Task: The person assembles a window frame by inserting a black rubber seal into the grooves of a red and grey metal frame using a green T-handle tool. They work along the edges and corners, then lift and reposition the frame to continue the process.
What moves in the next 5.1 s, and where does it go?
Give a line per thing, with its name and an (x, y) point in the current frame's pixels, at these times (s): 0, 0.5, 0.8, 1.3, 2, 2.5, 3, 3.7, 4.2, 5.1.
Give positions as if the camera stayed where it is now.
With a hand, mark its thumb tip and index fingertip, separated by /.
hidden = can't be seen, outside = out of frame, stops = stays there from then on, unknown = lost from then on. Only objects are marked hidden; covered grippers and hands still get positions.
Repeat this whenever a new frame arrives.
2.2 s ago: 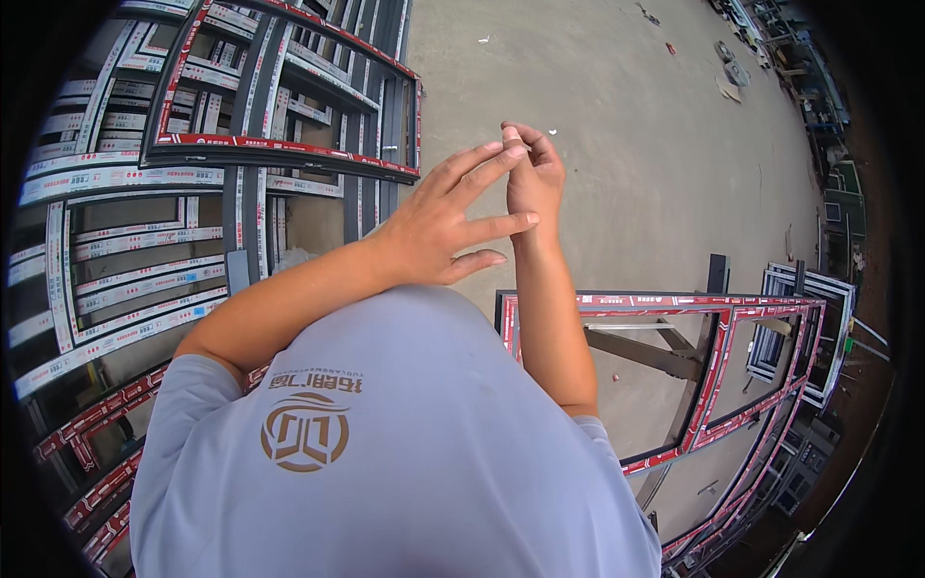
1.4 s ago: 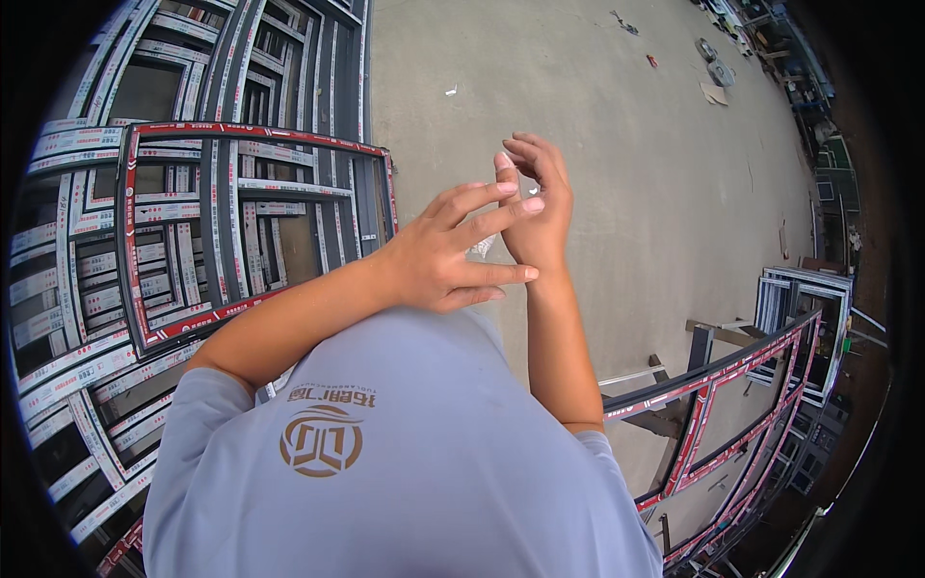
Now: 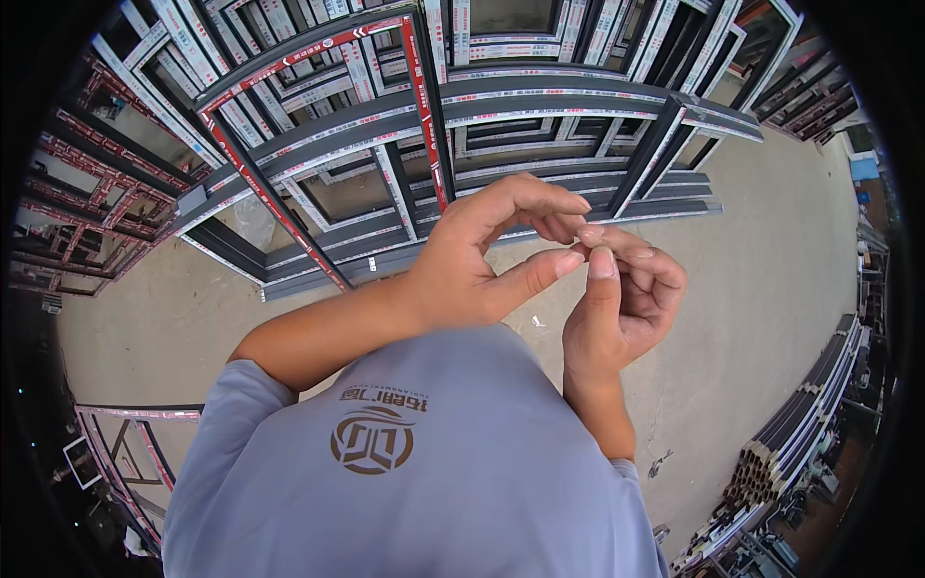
left hand: (569, 268)/(583, 211) (567, 253)/(558, 220) (519, 266)/(510, 232) (473, 253)/(470, 226) (429, 244)/(421, 228) (419, 249)/(403, 222) (401, 246)/(389, 235) (399, 255)/(387, 235) (405, 260)/(393, 241) (403, 266)/(390, 250)
right hand: (594, 258)/(636, 254) (587, 248)/(631, 226) (554, 259)/(586, 235) (530, 249)/(550, 251) (479, 236)/(461, 252) (456, 243)/(439, 256) (442, 241)/(426, 251) (446, 251)/(426, 258) (449, 250)/(457, 234) (438, 265)/(428, 277)

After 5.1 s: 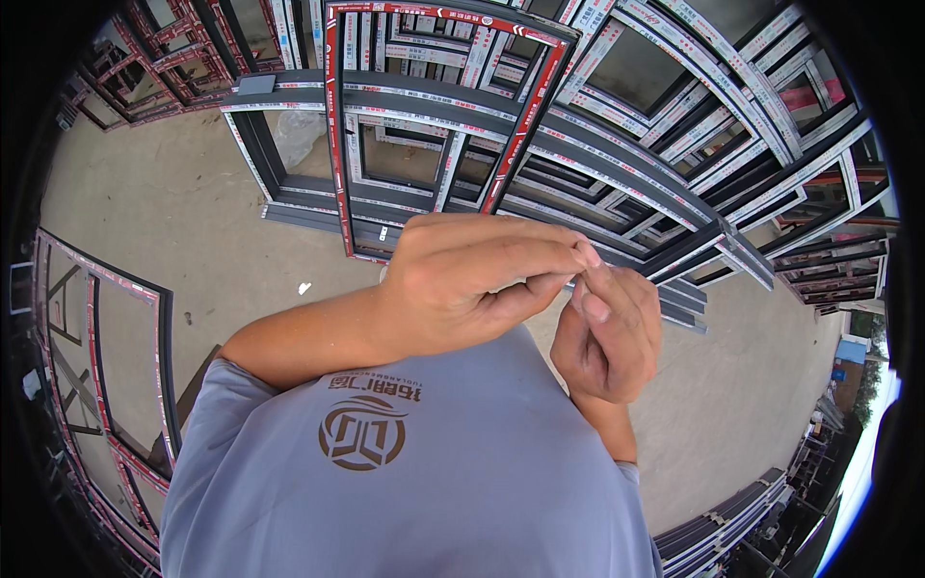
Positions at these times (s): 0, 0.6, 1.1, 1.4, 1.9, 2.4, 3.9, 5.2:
left hand: (561, 271)/(580, 256) (562, 271)/(581, 260) (553, 266)/(570, 247) (573, 282)/(589, 261) (589, 297)/(604, 276) (582, 295)/(597, 278) (571, 298)/(583, 281) (581, 317)/(597, 300)
right hand: (574, 282)/(583, 291) (572, 285)/(589, 299) (568, 285)/(600, 277) (590, 298)/(611, 285) (587, 297)/(601, 277) (574, 290)/(602, 276) (567, 315)/(590, 271) (572, 335)/(606, 301)

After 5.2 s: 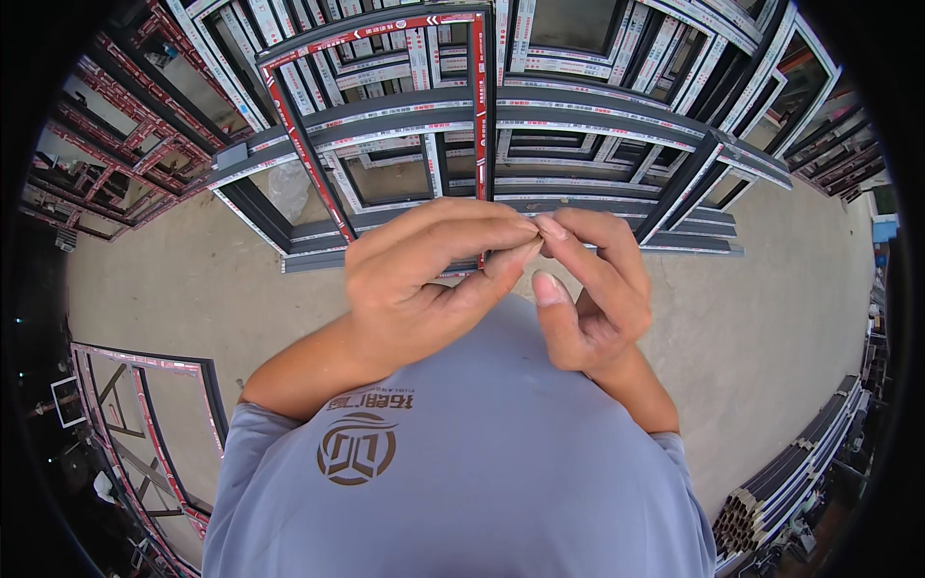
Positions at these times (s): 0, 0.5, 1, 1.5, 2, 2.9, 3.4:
small grey window frame with red tape: (397, 139) (397, 139) (397, 139) (397, 139) (395, 137) (392, 155) (375, 213)
left hand: (525, 249)/(524, 223) (565, 257)/(573, 238) (540, 241)/(528, 239) (413, 143)/(411, 144) (356, 37)/(367, 51) (318, 74)/(338, 84) (309, 185)/(332, 194)
right hand: (538, 276)/(543, 222) (576, 267)/(580, 231) (563, 250)/(554, 217) (546, 235)/(548, 230) (541, 278)/(549, 269) (575, 238)/(579, 221) (458, 172)/(463, 131)

